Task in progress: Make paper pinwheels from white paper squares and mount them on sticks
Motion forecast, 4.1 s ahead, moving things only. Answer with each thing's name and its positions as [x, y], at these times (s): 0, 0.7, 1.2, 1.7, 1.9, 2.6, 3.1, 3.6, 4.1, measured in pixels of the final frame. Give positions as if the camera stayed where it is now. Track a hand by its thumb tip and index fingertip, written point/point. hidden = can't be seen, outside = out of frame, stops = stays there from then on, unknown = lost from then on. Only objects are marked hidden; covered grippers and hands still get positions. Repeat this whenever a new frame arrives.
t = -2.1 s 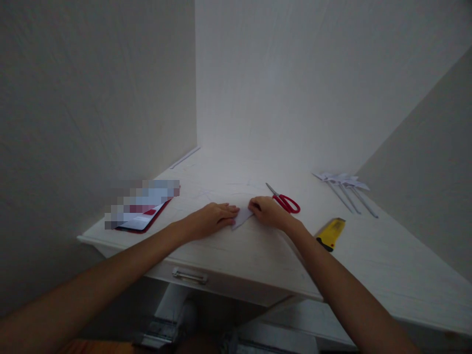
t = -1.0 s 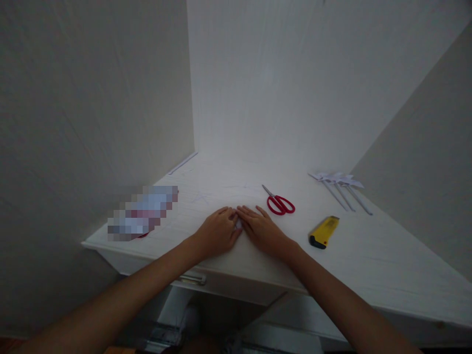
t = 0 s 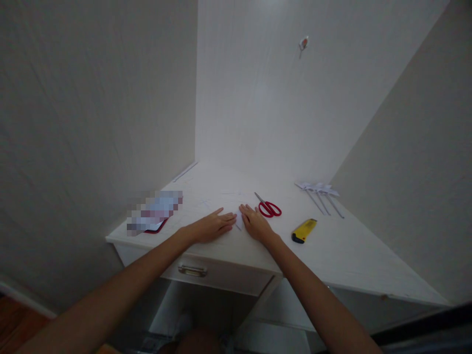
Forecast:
white paper square: [239, 220] [235, 224] [237, 219] [238, 206] [240, 201] [241, 187] [242, 186] [243, 186] [240, 182]
left hand: [232, 228]/[240, 222] [234, 244]/[245, 232] [235, 241]/[240, 229] [237, 205]/[238, 205] [238, 199]/[239, 202] [244, 195]/[241, 190] [244, 189]/[243, 190] [237, 182]/[236, 182] [228, 179]/[227, 176]
right hand: [244, 216]/[239, 208] [241, 222]/[232, 213] [241, 215]/[235, 208] [240, 201]/[236, 203] [245, 196]/[240, 199] [248, 190]/[245, 190] [244, 193]/[244, 189] [252, 192]/[252, 190] [245, 196]/[255, 177]

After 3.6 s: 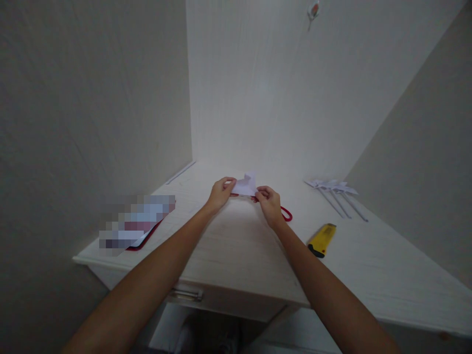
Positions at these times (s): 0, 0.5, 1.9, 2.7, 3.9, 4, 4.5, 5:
white paper square: [245, 186] [241, 181] [238, 175] [230, 166] [238, 171] stops
red-handled scissors: [283, 211] [283, 211] [273, 207] [257, 200] [250, 205] stops
left hand: [238, 182]/[237, 182] [228, 178]/[226, 175] [237, 187]/[233, 171] [230, 177]/[224, 163] [236, 183]/[232, 168] stops
right hand: [256, 193]/[256, 191] [248, 198]/[260, 175] [277, 213]/[276, 211] [250, 213]/[249, 209] [258, 208]/[243, 213] [258, 208]/[243, 213] [251, 205]/[244, 214] [254, 200]/[249, 214]

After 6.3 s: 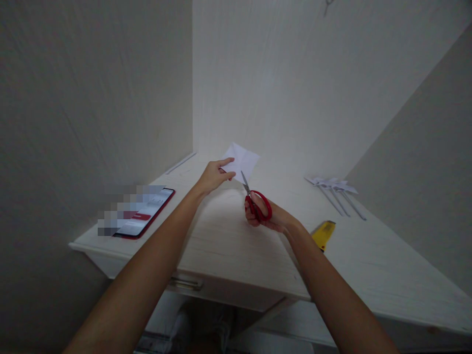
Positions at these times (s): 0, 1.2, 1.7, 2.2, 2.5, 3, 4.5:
white paper square: [240, 162] [237, 164] [239, 180] [243, 183] [253, 176] [248, 176] [237, 168]
red-handled scissors: [252, 197] [253, 197] [279, 181] [267, 186] [280, 186] [271, 187] [254, 201]
left hand: [236, 174]/[233, 159] [233, 175]/[231, 160] [231, 180]/[237, 179] [239, 183]/[244, 179] [246, 184]/[248, 170] [243, 179]/[243, 170] [234, 173]/[231, 164]
right hand: [252, 192]/[248, 208] [251, 193]/[253, 208] [262, 184]/[270, 184] [252, 195]/[262, 189] [260, 189]/[272, 188] [256, 188]/[262, 189] [250, 212]/[249, 211]

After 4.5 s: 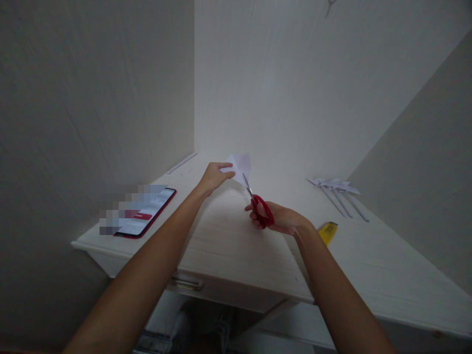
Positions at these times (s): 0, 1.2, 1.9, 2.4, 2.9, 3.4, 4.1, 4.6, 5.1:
right hand: [251, 213]/[250, 211] [251, 211]/[250, 211] [251, 210]/[251, 212] [255, 199]/[250, 210] [255, 195]/[250, 210] [256, 195]/[254, 210] [255, 193]/[256, 209] [253, 197]/[257, 209] [253, 198]/[258, 209]

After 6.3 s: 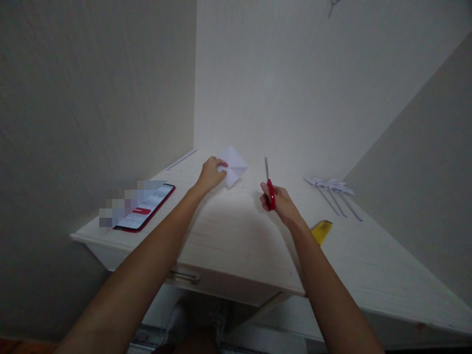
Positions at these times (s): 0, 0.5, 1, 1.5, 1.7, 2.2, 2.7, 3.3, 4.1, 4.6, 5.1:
white paper square: [232, 166] [246, 185] [255, 175] [252, 173] [242, 166] [235, 161] [234, 160] [240, 160] [243, 162] stops
red-handled scissors: [270, 187] [268, 185] [282, 183] [275, 184] [270, 185] [257, 196] [255, 201] [258, 197] stops
left hand: [223, 172]/[228, 167] [234, 183]/[246, 183] [244, 181]/[248, 167] [243, 177]/[246, 169] [235, 174]/[238, 164] [227, 173]/[232, 159] [226, 171]/[231, 156] [230, 173]/[235, 157] [234, 175]/[239, 160] stops
right hand: [260, 185]/[265, 196] [253, 192]/[262, 189] [264, 183]/[274, 185] [257, 186]/[266, 187] [257, 189]/[262, 193] [248, 201]/[253, 201] [257, 196]/[247, 209] [267, 189]/[248, 207] stops

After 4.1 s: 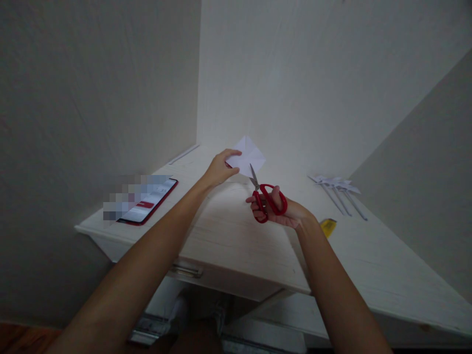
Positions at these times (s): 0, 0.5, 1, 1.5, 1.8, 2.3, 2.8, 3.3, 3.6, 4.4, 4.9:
right hand: [270, 183]/[252, 203] [270, 183]/[252, 202] [271, 182]/[252, 203] [271, 182]/[253, 202] [271, 181]/[255, 202] [271, 179]/[257, 201] [265, 180]/[258, 202] [259, 184]/[257, 200] [259, 184]/[257, 199] [260, 183]/[258, 199] [257, 187]/[257, 200]

